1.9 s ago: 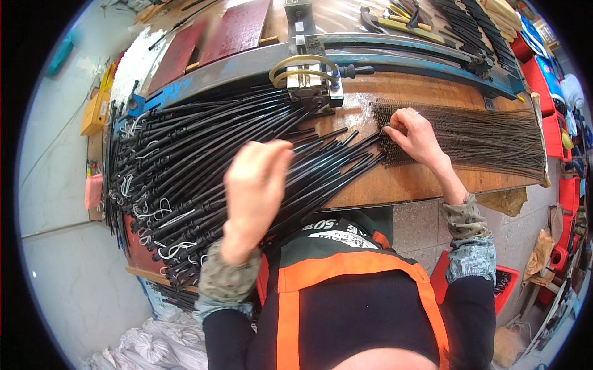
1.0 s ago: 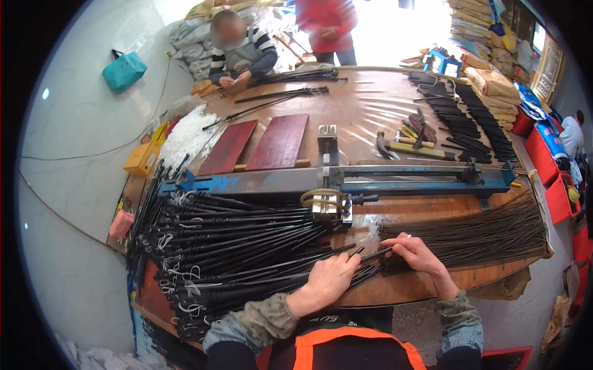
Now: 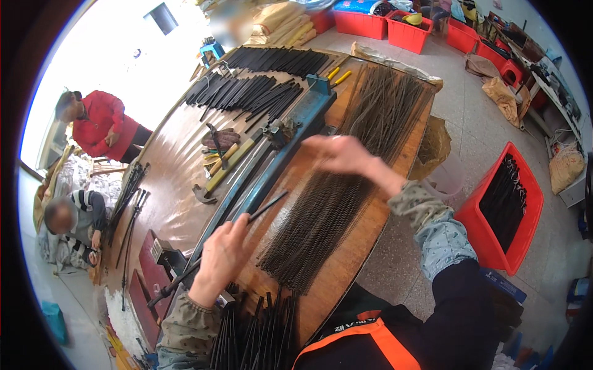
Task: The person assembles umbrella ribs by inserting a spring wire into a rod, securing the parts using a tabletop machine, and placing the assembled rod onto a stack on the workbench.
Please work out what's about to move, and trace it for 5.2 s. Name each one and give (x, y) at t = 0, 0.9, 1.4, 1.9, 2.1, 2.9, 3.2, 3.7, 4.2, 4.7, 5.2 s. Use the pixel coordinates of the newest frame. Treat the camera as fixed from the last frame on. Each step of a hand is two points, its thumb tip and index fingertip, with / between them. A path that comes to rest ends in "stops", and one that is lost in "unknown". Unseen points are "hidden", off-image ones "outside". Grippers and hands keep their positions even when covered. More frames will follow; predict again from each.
black umbrella rod: (221, 246) (215, 258) (216, 267) (194, 285) (184, 296) (199, 303) (202, 302) (203, 299) (207, 302) (184, 314) (121, 360)
long coil spring: (338, 148) (328, 143) (336, 166) (327, 188) (299, 176) (319, 176) (323, 173) (312, 175) (320, 178) (276, 220) (157, 222)
left hand: (247, 237)/(247, 216) (244, 242)/(244, 222) (238, 258)/(239, 239) (212, 274)/(214, 256) (204, 284)/(203, 267) (216, 294)/(214, 276) (221, 292)/(218, 273) (221, 289)/(218, 271) (223, 294)/(222, 275) (193, 304)/(189, 286) (114, 346)/(108, 340)
right hand: (314, 166)/(305, 148) (322, 135)/(323, 137) (291, 193)/(285, 188) (273, 237)/(264, 223) (271, 212)/(267, 205) (310, 111)/(317, 111) (312, 110)/(322, 108) (318, 103)/(322, 98) (309, 135)/(319, 120) (262, 225)/(254, 216) (185, 252)/(185, 251)

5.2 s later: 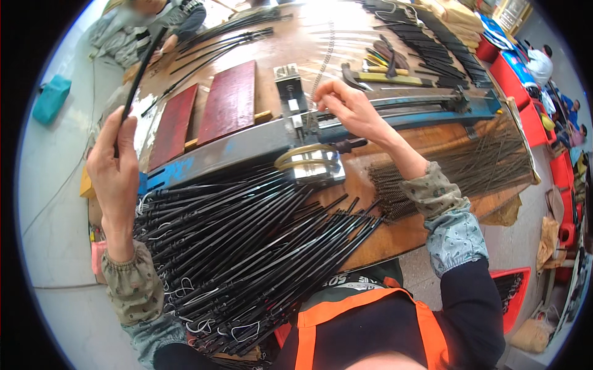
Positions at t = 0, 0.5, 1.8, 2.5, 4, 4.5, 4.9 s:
black umbrella rod: (116, 148) (97, 183) (224, 132) (223, 138) hidden hidden hidden
long coil spring: (329, 51) (262, 36) (383, 100) (378, 102) hidden hidden hidden
black umbrella rod: hidden hidden hidden hidden (276, 256) (261, 252) (264, 256)
long coil spring: hidden hidden hidden hidden hidden (416, 182) (429, 185)
left hand: (128, 121)/(124, 109) (103, 158)/(100, 148) (272, 123)/(265, 122) (279, 124)/(270, 121) (303, 250)/(303, 243) (280, 249)/(288, 221) (285, 249)/(298, 226)
right hand: (328, 97)/(323, 98) (289, 104)/(289, 99) (427, 94)/(426, 94) (421, 100)/(418, 94) (348, 215)/(346, 205) (346, 206)/(331, 195) (345, 213)/(338, 202)

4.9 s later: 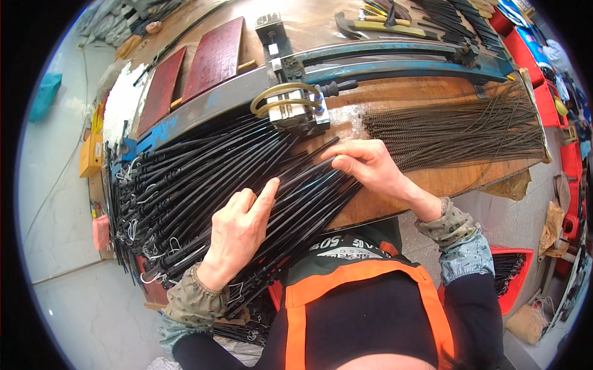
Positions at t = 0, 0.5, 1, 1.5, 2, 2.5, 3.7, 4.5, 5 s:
black umbrella rod: (243, 211) (231, 109) (278, 83) (130, 76) (118, 155) (136, 142) (226, 88) (171, 87) hidden
long coil spring: (431, 139) (434, 139) (466, 117) (322, 6) outside (309, 42) hidden hidden hidden
left hand: (266, 204)/(277, 177) (258, 116)/(276, 97) (298, 89)/(333, 71) (147, 59)/(146, 47) (123, 141)/(118, 132) (163, 118)/(162, 105) (258, 73)/(251, 76) (216, 99)/(214, 91) (297, 173)/(301, 162)
right hand: (333, 164)/(325, 152) (394, 134)/(404, 98) (399, 91)/(414, 61) (391, 69)/(387, 61) (252, 56)/(253, 53) (387, 42)/(385, 41) (380, 99)/(378, 82) (390, 108)/(386, 102) (364, 133)/(361, 127)

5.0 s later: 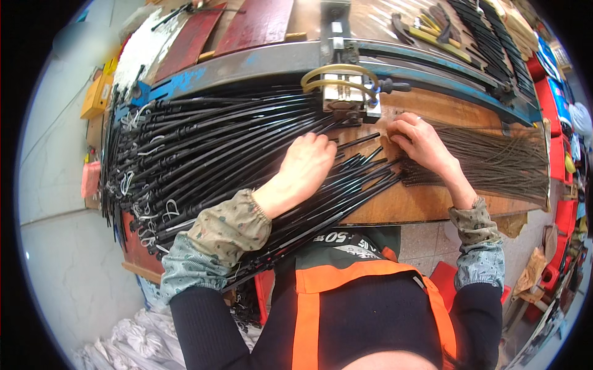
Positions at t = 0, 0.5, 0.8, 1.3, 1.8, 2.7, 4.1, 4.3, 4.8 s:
black umbrella rod: (283, 171) (316, 155) (332, 150) (353, 50) (321, 47) (195, 14) (242, 53) (247, 52) (259, 51)
long coil spring: (463, 143) (486, 158) (482, 160) (497, 128) (493, 120) outside (432, 65) (429, 64) hidden
left hand: (323, 158)/(329, 148) (359, 155)/(372, 134) (364, 153)/(379, 134) (392, 76)/(413, 68) (370, 72)/(403, 61) (222, 6)/outside (314, 48)/(304, 45) (315, 50)/(304, 48) (314, 51)/(302, 52)
right hand: (397, 136)/(396, 130) (412, 133)/(403, 124) (413, 145)/(409, 130) (467, 117)/(477, 103) (447, 107)/(455, 89) (428, 69)/(427, 62) (473, 78)/(474, 78) (470, 76)/(472, 76) (432, 91)/(433, 75)

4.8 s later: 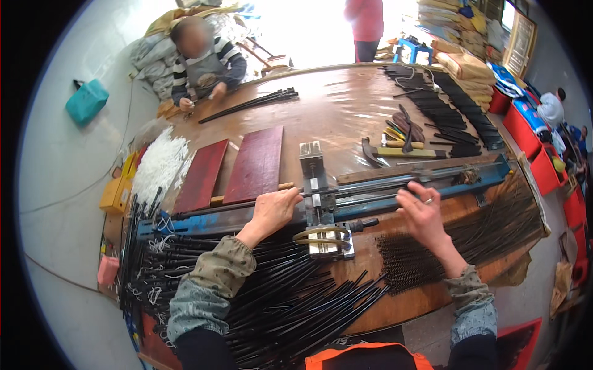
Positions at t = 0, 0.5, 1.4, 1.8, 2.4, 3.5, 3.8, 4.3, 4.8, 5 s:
black umbrella rod: (259, 201) (256, 205) (244, 275) hidden hidden hidden hidden hidden hidden hidden
black umbrella rod: hidden hidden hidden (289, 316) (299, 302) (325, 275) (316, 266) (407, 206) (415, 202) (405, 207)
long coil spring: hidden hidden hidden hidden (469, 248) (484, 248) (469, 250) (500, 221) (512, 215) (508, 219)
left hand: (302, 199)/(293, 199) (305, 200)/(297, 202) (288, 277)/(282, 275) (314, 305)/(315, 300) (341, 292)/(346, 277) (376, 276)/(375, 263) (382, 270)/(377, 266) (423, 214)/(430, 207) (429, 215)/(432, 208) (421, 217)/(424, 211)
right hand: (405, 209)/(403, 195) (377, 232)/(375, 224) (397, 240)/(399, 233) (398, 238)/(399, 229) (390, 265)/(388, 260) (419, 268)/(417, 253) (414, 268)/(411, 248) (474, 214)/(480, 201) (507, 207)/(509, 206) (494, 204)/(498, 201)

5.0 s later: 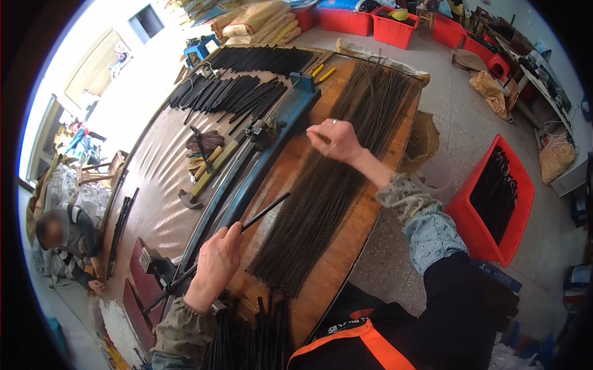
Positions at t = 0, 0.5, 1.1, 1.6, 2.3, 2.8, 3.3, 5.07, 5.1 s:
black umbrella rod: (215, 250) (209, 258) (184, 290) (125, 325) outside (156, 342) (161, 328) hidden hidden
long coil spring: (338, 129) (327, 130) (310, 192) (212, 216) (114, 252) (211, 212) (225, 205) hidden hidden
left hand: (239, 237)/(237, 229) (232, 248)/(229, 237) (195, 280)/(194, 265) (130, 318)/(126, 309) (148, 360)/(143, 357) (167, 317)/(164, 316) (173, 292)/(172, 297) (244, 353)/(241, 354) (244, 356)/(241, 357)
right hand: (308, 135)/(308, 130) (299, 139)/(298, 138) (250, 236)/(235, 224) (236, 220)/(233, 213) (173, 294)/(173, 288) (228, 175)/(227, 174) (240, 164)/(242, 160) (252, 252)/(251, 249) (253, 252)/(252, 249)

